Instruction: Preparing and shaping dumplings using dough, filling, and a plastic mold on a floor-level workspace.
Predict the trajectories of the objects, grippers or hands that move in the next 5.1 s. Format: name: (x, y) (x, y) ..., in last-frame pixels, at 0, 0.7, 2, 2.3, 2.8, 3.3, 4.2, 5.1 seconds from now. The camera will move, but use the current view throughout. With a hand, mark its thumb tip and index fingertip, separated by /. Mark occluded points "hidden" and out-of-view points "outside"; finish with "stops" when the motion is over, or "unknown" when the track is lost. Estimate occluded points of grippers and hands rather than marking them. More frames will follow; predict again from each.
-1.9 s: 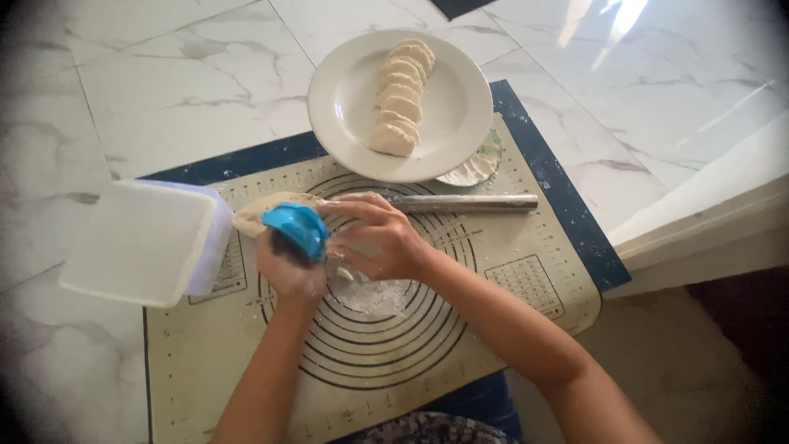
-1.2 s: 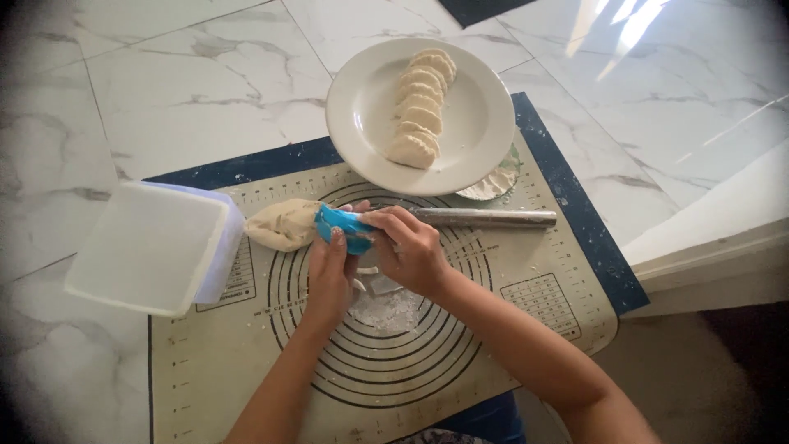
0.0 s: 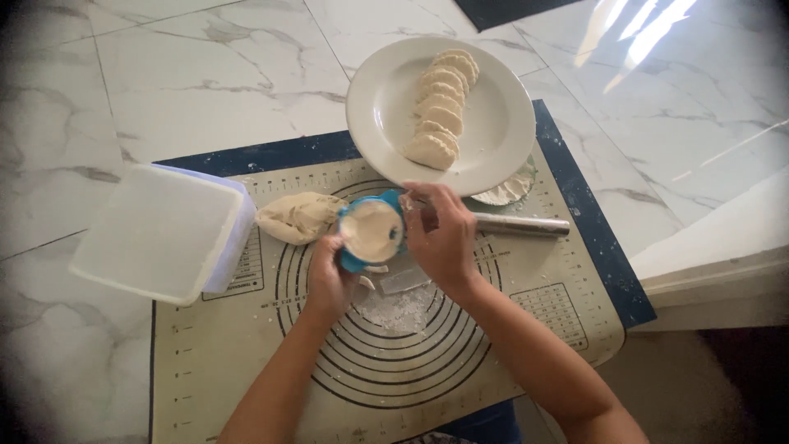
blue plastic dumpling mold: (371, 231) (338, 243) (322, 240) (339, 250) (343, 254) (345, 255) (364, 263) (364, 262)
crimped dumpling: (370, 231) (335, 245) (326, 240) (352, 254) (353, 252) (355, 253) (374, 266) (368, 274)
clear plastic knife: (404, 281) (407, 251) (406, 253) (410, 258) (418, 258) (412, 256) (433, 242) (426, 232)
left hand: (337, 241)/(351, 230) (305, 241)/(321, 203) (309, 269)/(323, 191) (359, 291)/(350, 205) (367, 291)/(343, 214) (371, 289)/(343, 218) (358, 292)/(367, 238) (337, 252)/(349, 245)
right hand: (403, 194)/(402, 189) (423, 259)/(424, 248) (392, 248)/(388, 246) (397, 259)/(392, 247) (403, 261)/(398, 251) (397, 262)/(393, 249) (404, 246)/(396, 241) (405, 234)/(402, 235)

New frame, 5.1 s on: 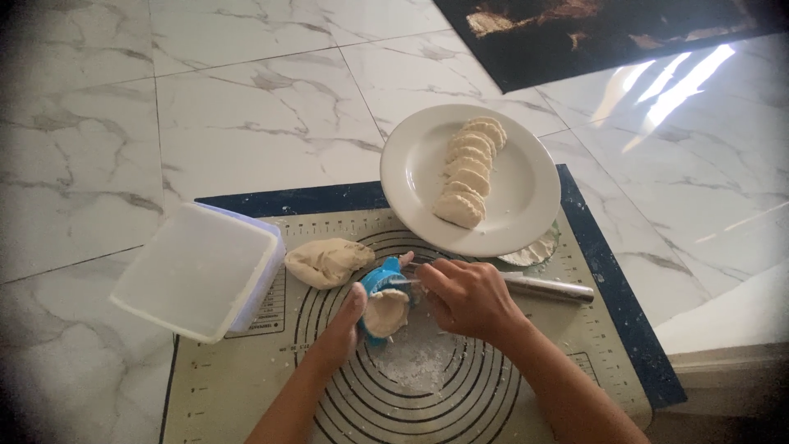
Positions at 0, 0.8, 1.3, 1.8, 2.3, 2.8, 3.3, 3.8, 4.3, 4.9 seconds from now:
blue plastic dumpling mold: (382, 300) (368, 288) (352, 282) (330, 281) (347, 281) (380, 295) (365, 289) (358, 286) (351, 300) (350, 299)
crimped dumpling: (386, 312) (367, 313) (359, 299) (337, 292) (353, 295) (382, 316) (365, 310) stops
clear plastic knife: (450, 279) (440, 307) (419, 319) (395, 317) (412, 311) (430, 298) (449, 278) (455, 293) (440, 312) (433, 317)
left hand: (358, 289)/(367, 279) (337, 293)/(387, 263) (321, 284)/(355, 242) (294, 285)/(320, 250) (321, 283)/(350, 249) (345, 267)/(386, 275) (345, 265)/(368, 258) (333, 266)/(373, 262) (346, 310)/(360, 264) (342, 310)/(364, 269)
right hand: (429, 278)/(426, 279) (404, 296)/(405, 278) (383, 318)/(362, 298) (382, 312)/(358, 292) (402, 302)/(374, 273) (408, 294)/(400, 297) (422, 279)/(416, 280) (422, 288)/(413, 291) (407, 300)/(405, 292) (407, 312)/(393, 302)

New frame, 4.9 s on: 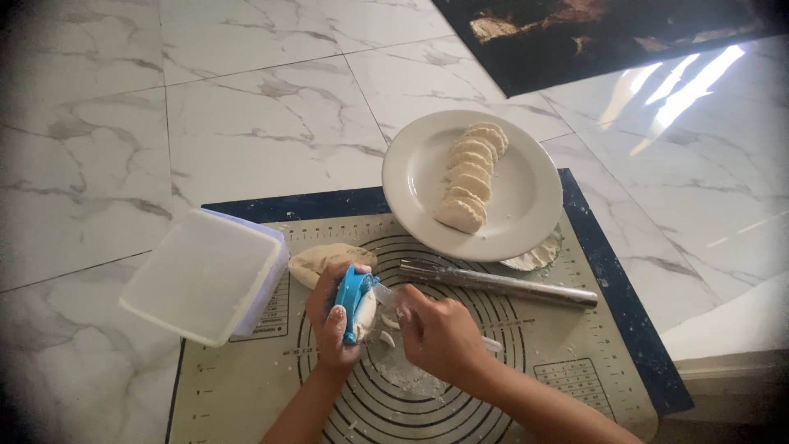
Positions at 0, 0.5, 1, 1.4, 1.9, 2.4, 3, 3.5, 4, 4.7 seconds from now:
blue plastic dumpling mold: (353, 302) (353, 301) (352, 309) (348, 309) (354, 284) (350, 277) (359, 291) (328, 277) (333, 280) (345, 287)
crimped dumpling: (365, 313) (366, 311) (367, 310) (364, 310) (378, 291) (396, 294) (391, 315) (429, 263) (428, 129) (437, 122)
clear plastic knife: (435, 319) (415, 320) (402, 333) (421, 368) (410, 328) (454, 308) (472, 322) (472, 322) (472, 322) (472, 331)
left hand: (345, 313)/(367, 272) (345, 314)/(362, 269) (347, 323)/(355, 273) (345, 332)/(354, 281) (341, 285)/(358, 248) (339, 272)/(357, 242) (385, 312)/(374, 258) (316, 280)/(331, 245) (298, 278)/(336, 248) (323, 279)/(353, 249)
right hand: (410, 315)/(396, 305) (402, 326)/(393, 328) (387, 336)/(388, 344) (388, 349)/(379, 359) (404, 330)/(401, 341) (453, 315)/(460, 316) (411, 308)/(381, 304) (442, 260)/(441, 260) (425, 127)/(423, 119) (442, 335)/(442, 331)

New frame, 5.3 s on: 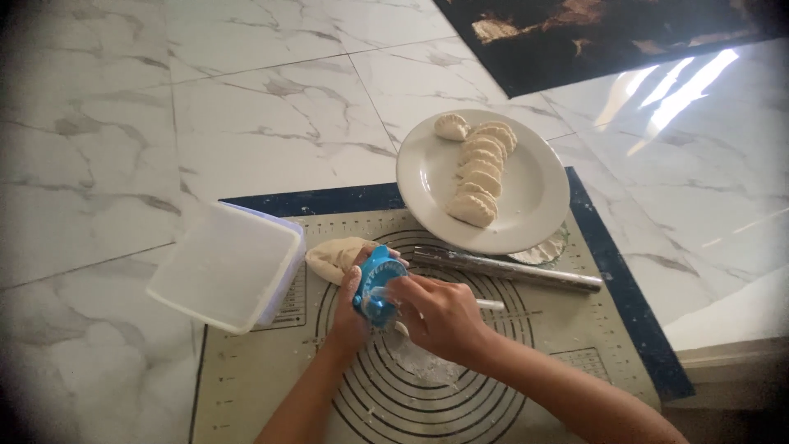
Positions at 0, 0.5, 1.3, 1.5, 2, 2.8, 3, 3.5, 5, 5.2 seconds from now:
blue plastic dumpling mold: (380, 286) (378, 271) (362, 278) (360, 277) (354, 278) (357, 287) (362, 288) (377, 270) (388, 271) (389, 269)
clear plastic knife: (440, 300) (454, 287) (447, 307) (449, 306) (453, 293) (451, 284) (458, 278) (461, 276) (448, 278) (449, 278)
left hand: (359, 270)/(390, 253) (354, 266)/(378, 237) (363, 292)/(366, 251) (359, 287)/(362, 249) (345, 273)/(354, 249) (341, 264)/(356, 256) (350, 261)/(365, 252) (361, 261)/(379, 236) (377, 262)/(394, 242) (382, 265)/(396, 244)
right hand: (400, 297)/(393, 291) (405, 293)/(393, 296) (383, 305)/(380, 299) (381, 300)/(384, 290) (386, 289)/(382, 280) (397, 277)/(385, 274) (414, 268)/(398, 260) (419, 277)/(416, 274) (400, 283)/(405, 287) (397, 288)/(402, 291)

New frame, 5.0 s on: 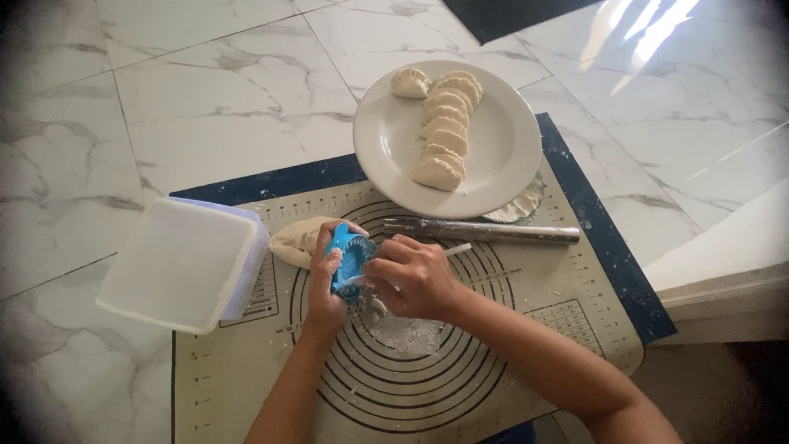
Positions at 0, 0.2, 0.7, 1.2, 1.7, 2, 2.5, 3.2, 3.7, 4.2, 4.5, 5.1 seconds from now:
blue plastic dumpling mold: (350, 261) (351, 259) (337, 263) (342, 254) (274, 245) (257, 256) (273, 265) (300, 279) (293, 267) (248, 286) stops
clear plastic knife: (411, 265) (411, 264) (428, 251) (428, 249) (445, 255) (453, 262) hidden hidden hidden (438, 284) stops
small piece of dough: hidden hidden hidden hidden hidden hidden hidden hidden (342, 225) (399, 286) (413, 281) (360, 303)
left hand: (336, 255)/(356, 230) (342, 257)/(358, 232) (319, 259)/(336, 227) (323, 249)/(343, 222) (254, 248)/(257, 208) (202, 273)/(246, 213) (275, 255)/(269, 242) (304, 273)/(292, 241) (310, 264)/(297, 238) (334, 258)/(328, 239) (323, 259)/(313, 242) (311, 251)/(294, 233)
right hand: (366, 273)/(372, 276) (364, 278)/(369, 281) (381, 268)/(386, 269) (372, 271)/(378, 276) (404, 245)/(389, 238) (383, 269)/(383, 264) (323, 272)/(313, 235) (319, 253)/(311, 238) (342, 232)/(333, 217) (399, 300)/(380, 264) (416, 289)/(407, 272) (368, 297)/(360, 302)

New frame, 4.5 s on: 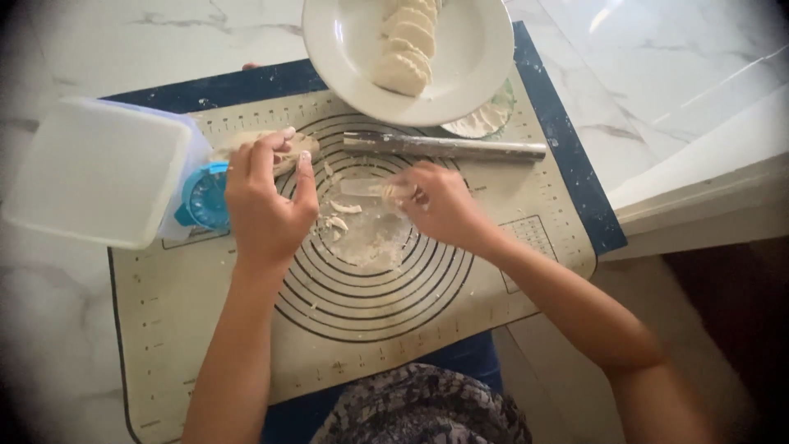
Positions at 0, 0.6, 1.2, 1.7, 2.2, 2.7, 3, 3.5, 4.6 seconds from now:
small piece of dough: (397, 194) (341, 214) (330, 182) (341, 211) (335, 171) (371, 221) (403, 211) (391, 219) (391, 215)
left hand: (303, 155)/(292, 134) (289, 146)/(271, 122) (292, 152)/(269, 126) (296, 148)/(270, 125) (289, 144)/(262, 121) (289, 146)/(267, 125) (372, 192)/(368, 169) (387, 230)/(383, 208) (388, 221)/(377, 209)
right hand: (400, 202)/(390, 184) (349, 209)/(341, 213) (337, 185)/(325, 178) (348, 214)/(337, 204) (337, 170)/(326, 167) (376, 217)/(360, 217) (405, 212)/(398, 204) (415, 222)/(399, 213) (405, 216)/(396, 211)

